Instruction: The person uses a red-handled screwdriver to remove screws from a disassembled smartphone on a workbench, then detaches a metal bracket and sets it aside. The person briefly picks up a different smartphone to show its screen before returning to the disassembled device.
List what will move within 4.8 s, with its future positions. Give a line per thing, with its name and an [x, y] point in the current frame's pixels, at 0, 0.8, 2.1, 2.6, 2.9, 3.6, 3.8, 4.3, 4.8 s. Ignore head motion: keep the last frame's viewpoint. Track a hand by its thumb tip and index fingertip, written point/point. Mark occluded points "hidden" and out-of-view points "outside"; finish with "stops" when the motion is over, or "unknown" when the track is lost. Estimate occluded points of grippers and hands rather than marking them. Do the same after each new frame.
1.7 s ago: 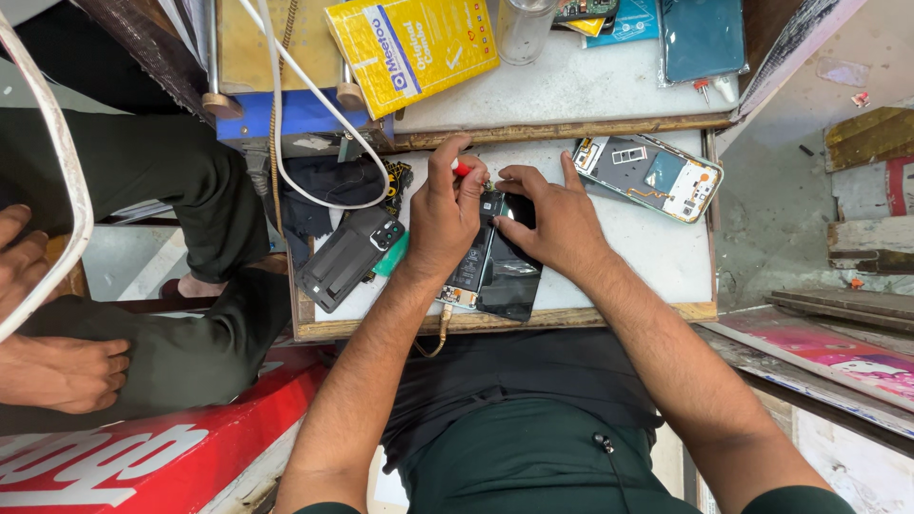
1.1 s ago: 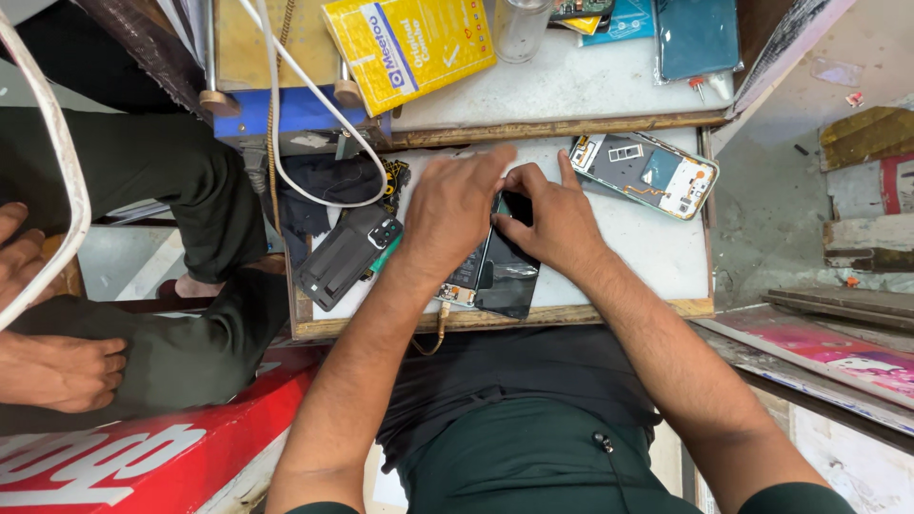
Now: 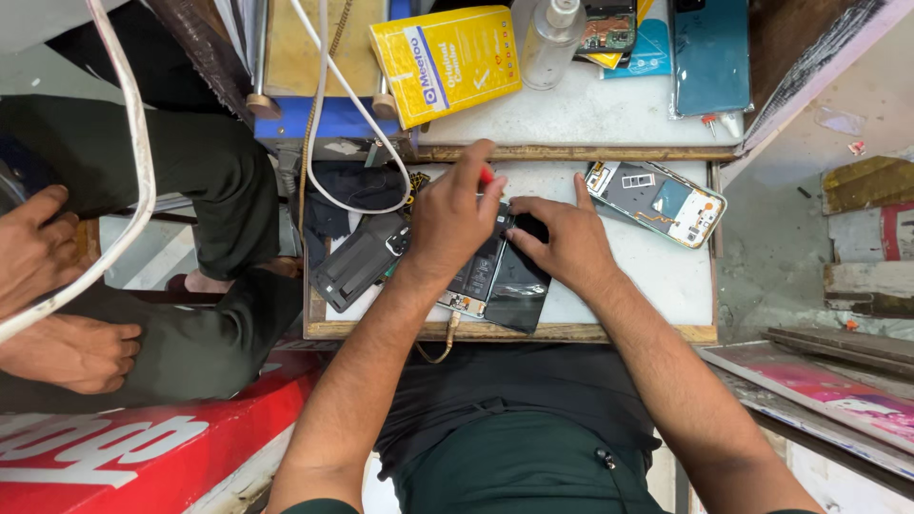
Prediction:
left hand: [505, 183]/[489, 145] [493, 187]/[485, 150] [488, 197]/[488, 159] [484, 197]/[481, 155] [492, 195]/[488, 159] [490, 192]/[487, 153] [491, 190]/[486, 151] [490, 190]/[480, 145] [501, 197]/[485, 152]

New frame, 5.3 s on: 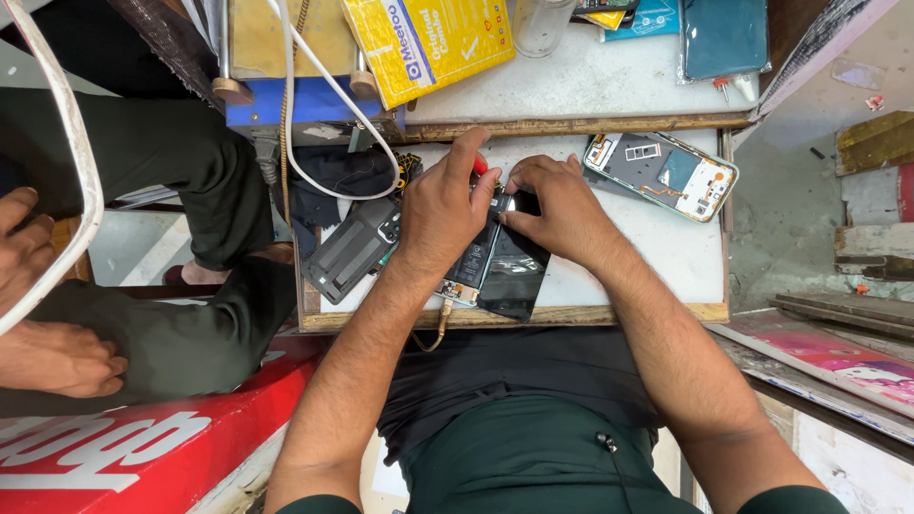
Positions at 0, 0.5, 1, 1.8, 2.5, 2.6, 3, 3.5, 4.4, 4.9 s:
red-handled screwdriver: [480, 167] [476, 162] [472, 158] [441, 159] [445, 163] [447, 163] [452, 159] [458, 154] [451, 154] [435, 158]
left hand: [498, 175]/[481, 131] [502, 182]/[508, 139] [493, 159]/[472, 120] [458, 163]/[433, 128] [461, 167]/[441, 127] [461, 168]/[444, 128] [465, 165]/[450, 126] [467, 154]/[455, 114] [461, 157]/[442, 120] [452, 163]/[427, 126]

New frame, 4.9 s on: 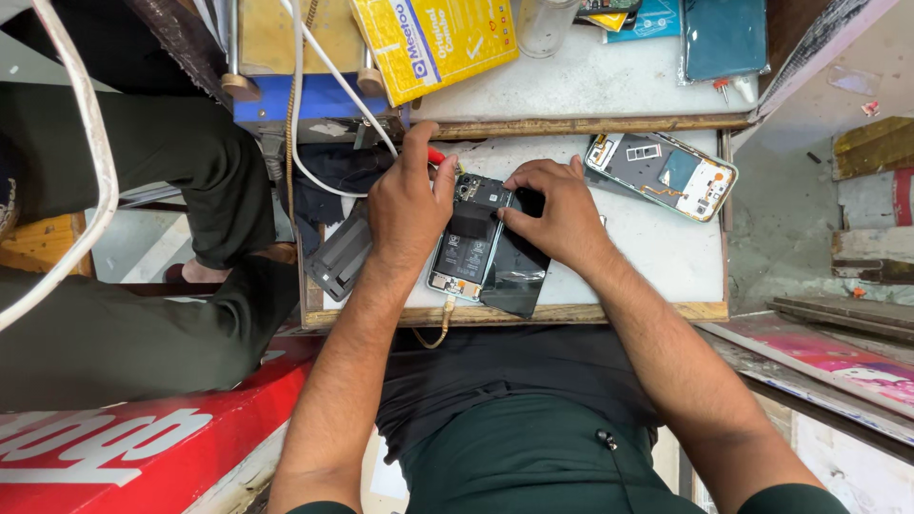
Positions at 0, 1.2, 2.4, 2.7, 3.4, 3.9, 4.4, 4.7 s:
red-handled screwdriver: [437, 157] [441, 157] [446, 159] [446, 159] [445, 163] [457, 161] stops
left hand: [454, 162]/[430, 126] [457, 165]/[436, 132] [462, 167]/[442, 131] [460, 166]/[442, 130] [461, 170]/[442, 133] [467, 166]/[460, 133] [470, 155]/[450, 127] [469, 156]/[455, 121]

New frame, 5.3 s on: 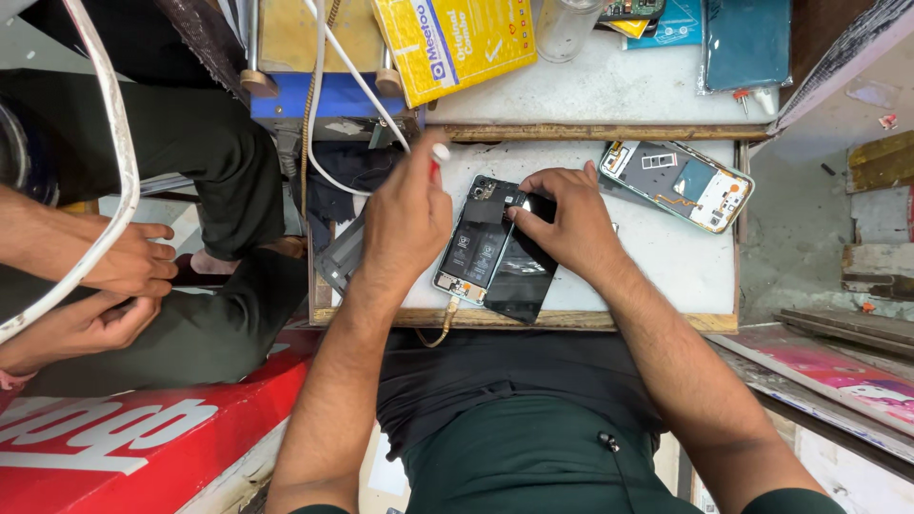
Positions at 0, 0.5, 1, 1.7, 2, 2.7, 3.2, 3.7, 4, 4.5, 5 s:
red-handled screwdriver: [436, 167] [476, 218] [482, 220] [478, 224] [478, 224] [475, 226] [413, 270] [405, 219] [394, 204] stops
black motherboard cover bracket: [493, 198] [496, 200] [498, 206] [500, 205] [509, 199] [534, 173] [547, 172] [546, 166] [535, 169] stops
gold braided charging cable: [448, 318] [448, 318] [448, 318] [448, 318] [448, 318] [448, 318] [448, 318] [448, 318] [448, 318] [457, 298] [446, 311]
left hand: [438, 185]/[436, 133] [456, 216]/[471, 197] [463, 209]/[472, 196] [469, 215]/[473, 190] [469, 211]/[476, 182] [475, 210]/[469, 185] [423, 258]/[413, 232] [394, 222]/[402, 194] [431, 249]/[423, 241] [467, 305]/[448, 299] [455, 311]/[441, 309]
right hand: [514, 217]/[528, 195] [511, 220]/[516, 185] [510, 220]/[503, 189] [508, 216]/[500, 186] [517, 209]/[506, 178] [548, 185]/[544, 160] [556, 193]/[551, 167] [573, 160]/[586, 146] [568, 190]/[550, 178] [549, 213]/[527, 200] [548, 211]/[525, 200]

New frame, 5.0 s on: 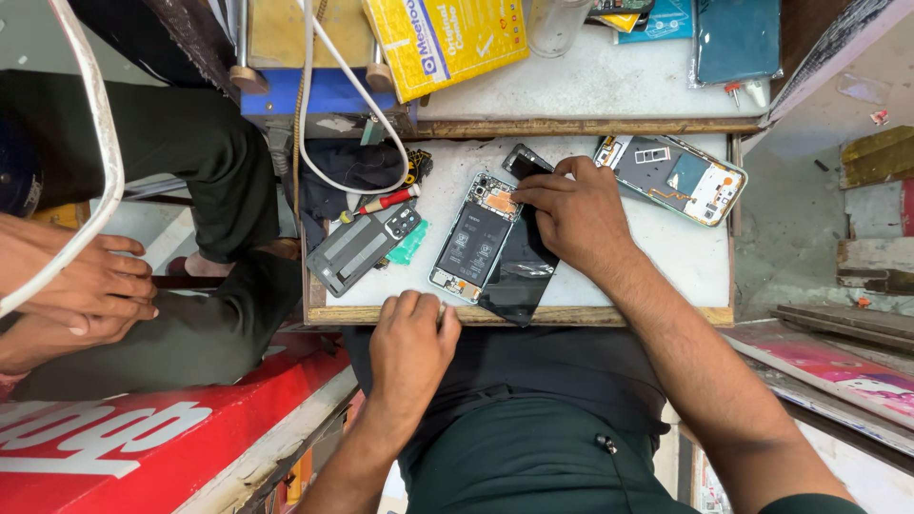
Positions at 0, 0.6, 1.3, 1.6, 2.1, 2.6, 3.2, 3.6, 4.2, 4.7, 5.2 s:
gold braided charging cable: [441, 308] [491, 219] [503, 212] [490, 222] hidden hidden [439, 306] [449, 301] [465, 314] hidden hidden
left hand: [451, 309]/[437, 307] [489, 223]/[495, 209] [498, 221]/[505, 205] [492, 233]/[497, 204] [490, 252]/[500, 222] [494, 226]/[506, 214] [436, 313]/[431, 297] [448, 311]/[440, 295] [469, 323]/[461, 315] [468, 313]/[464, 294] [489, 267]/[503, 230]
right hand: [543, 208]/[520, 197] [538, 211]/[511, 195] [542, 210]/[516, 192] [542, 212]/[514, 191] [542, 213]/[514, 194] [544, 207]/[517, 191] [543, 207]/[518, 195] [543, 205]/[519, 194] [545, 206]/[526, 197] [549, 208]/[522, 197] [594, 188]/[578, 192]

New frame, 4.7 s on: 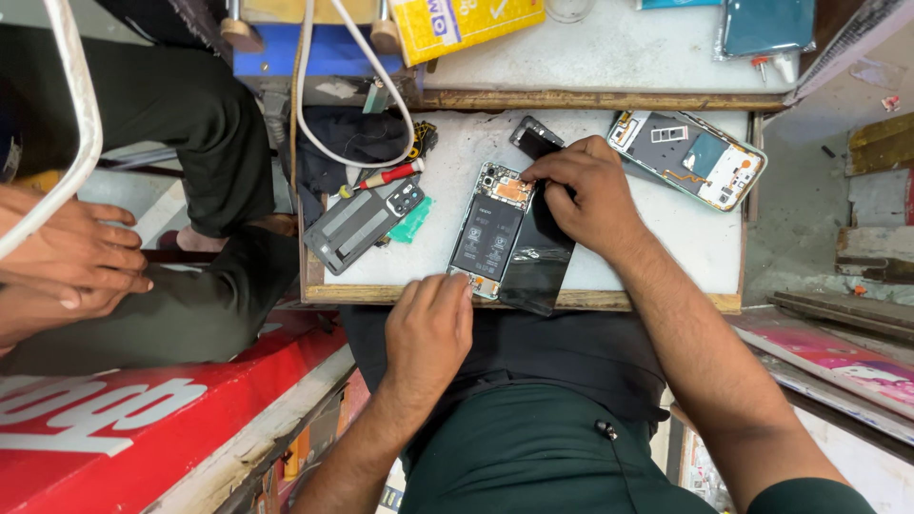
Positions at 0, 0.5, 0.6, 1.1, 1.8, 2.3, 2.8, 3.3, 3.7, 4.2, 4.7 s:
left hand: [470, 293]/[467, 275] [493, 247]/[508, 210] [490, 247]/[509, 209] [493, 244]/[507, 211] [465, 190]/[462, 180] [472, 180]/[459, 182] [470, 184]/[469, 178] [460, 185]/[458, 183] [473, 177]/[457, 179] [468, 187]/[465, 180] [465, 186]/[466, 183]
right hand: [556, 187]/[529, 176] [604, 168]/[587, 171] [622, 160]/[614, 160] [610, 166]/[587, 178] [529, 174]/[519, 152] [545, 157]/[539, 143] [547, 152]/[540, 141] stops

